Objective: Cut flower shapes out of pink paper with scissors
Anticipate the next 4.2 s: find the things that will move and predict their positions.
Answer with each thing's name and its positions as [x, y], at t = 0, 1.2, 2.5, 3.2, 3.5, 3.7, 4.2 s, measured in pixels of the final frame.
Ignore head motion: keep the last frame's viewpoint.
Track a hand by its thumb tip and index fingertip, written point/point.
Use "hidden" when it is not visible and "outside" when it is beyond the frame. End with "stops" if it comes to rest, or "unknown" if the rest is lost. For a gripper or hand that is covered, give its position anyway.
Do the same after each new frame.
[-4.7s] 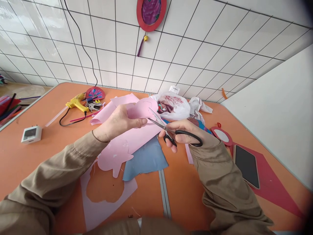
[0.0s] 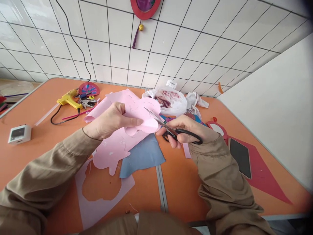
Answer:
right hand: [176, 140]/[157, 136] [172, 145]/[158, 140] [174, 143]/[159, 140] [172, 145]/[159, 141] [168, 146]/[160, 141] stops

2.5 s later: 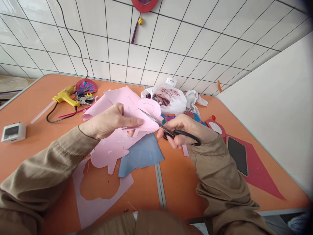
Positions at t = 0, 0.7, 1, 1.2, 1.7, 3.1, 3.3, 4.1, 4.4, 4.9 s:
left hand: [146, 124]/[138, 129] [145, 123]/[137, 129] [144, 123]/[135, 129] [143, 122]/[137, 128] [142, 120]/[133, 129] [144, 122]/[135, 131] [144, 122]/[136, 130] [146, 123]/[138, 133] [147, 123]/[141, 130] [146, 115]/[137, 125]
right hand: [173, 142]/[158, 139] [172, 144]/[158, 140] [167, 145]/[159, 140] [168, 145]/[158, 140] [168, 143]/[159, 139] [169, 140]/[159, 137] stops

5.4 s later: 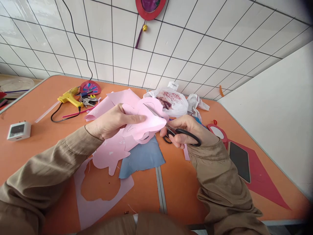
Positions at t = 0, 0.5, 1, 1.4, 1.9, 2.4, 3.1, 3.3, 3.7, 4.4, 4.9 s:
pink paper piece with traced flower outlines: [148, 118] [149, 121] [149, 122] [149, 121] [150, 120] [151, 120] [152, 120] [152, 120] [152, 121] stops
left hand: [150, 119]/[146, 122] [150, 122]/[143, 127] [148, 124]/[140, 127] [152, 123]/[146, 124] [152, 120]/[143, 130] unknown
right hand: [172, 139]/[163, 137] [181, 147]/[163, 140] [178, 147]/[163, 140] [175, 144]/[162, 138] [174, 142]/[162, 137] [175, 139]/[162, 135] [176, 139]/[161, 136] [176, 140]/[161, 136] [175, 138]/[162, 135] [174, 140]/[162, 138] [169, 141]/[159, 137]

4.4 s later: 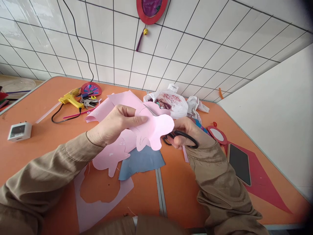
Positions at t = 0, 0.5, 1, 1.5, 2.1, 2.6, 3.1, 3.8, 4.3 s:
right hand: [174, 142]/[162, 140] [169, 143]/[159, 139] [168, 142]/[158, 142] [174, 144]/[160, 139] [173, 144]/[159, 139] [169, 143]/[159, 140] unknown

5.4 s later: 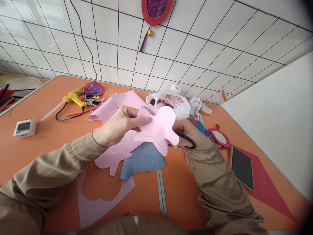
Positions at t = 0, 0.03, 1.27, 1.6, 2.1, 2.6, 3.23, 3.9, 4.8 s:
large black-handled scissors: [174, 133] [174, 132] [174, 132] [174, 133] [174, 132] [172, 132] [170, 133] [164, 128] [192, 106]
pink paper piece with traced flower outlines: [157, 126] [157, 126] [157, 125] [157, 126] [157, 126] [157, 126] [154, 126] [147, 120] [149, 125]
left hand: [156, 121]/[146, 128] [156, 122]/[146, 128] [155, 119]/[146, 127] [154, 120]/[148, 128] [154, 119]/[148, 127] [154, 119]/[149, 128] [154, 116]/[139, 129] [146, 109]/[142, 116] [147, 113]/[140, 121]

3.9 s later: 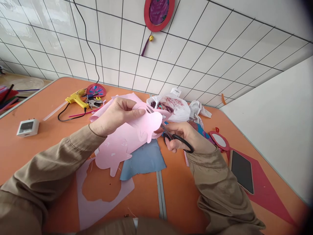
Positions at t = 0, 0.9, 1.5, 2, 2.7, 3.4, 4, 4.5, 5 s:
large black-handled scissors: [164, 130] [192, 109] [178, 113] [169, 119] [166, 120] [174, 114] [180, 115] [171, 117] [177, 116]
pink paper piece with traced flower outlines: [148, 122] [150, 127] [152, 133] [151, 130] [152, 130] [153, 131] [152, 133] [154, 128] [154, 123]
left hand: [147, 111]/[143, 118] [148, 115]/[141, 123] [152, 130]/[153, 130] [153, 126]/[150, 129] [158, 121]/[154, 132] [156, 128]/[150, 135] [154, 129]/[149, 131] [159, 131]/[154, 109] [162, 135]/[146, 99]
right hand: [165, 145]/[153, 134] [173, 118]/[176, 108] [161, 122]/[163, 111] [155, 132]/[156, 113] [149, 131]/[155, 110] [162, 127]/[161, 113] [169, 126]/[165, 114] [155, 129]/[156, 112] [157, 119]/[162, 106]

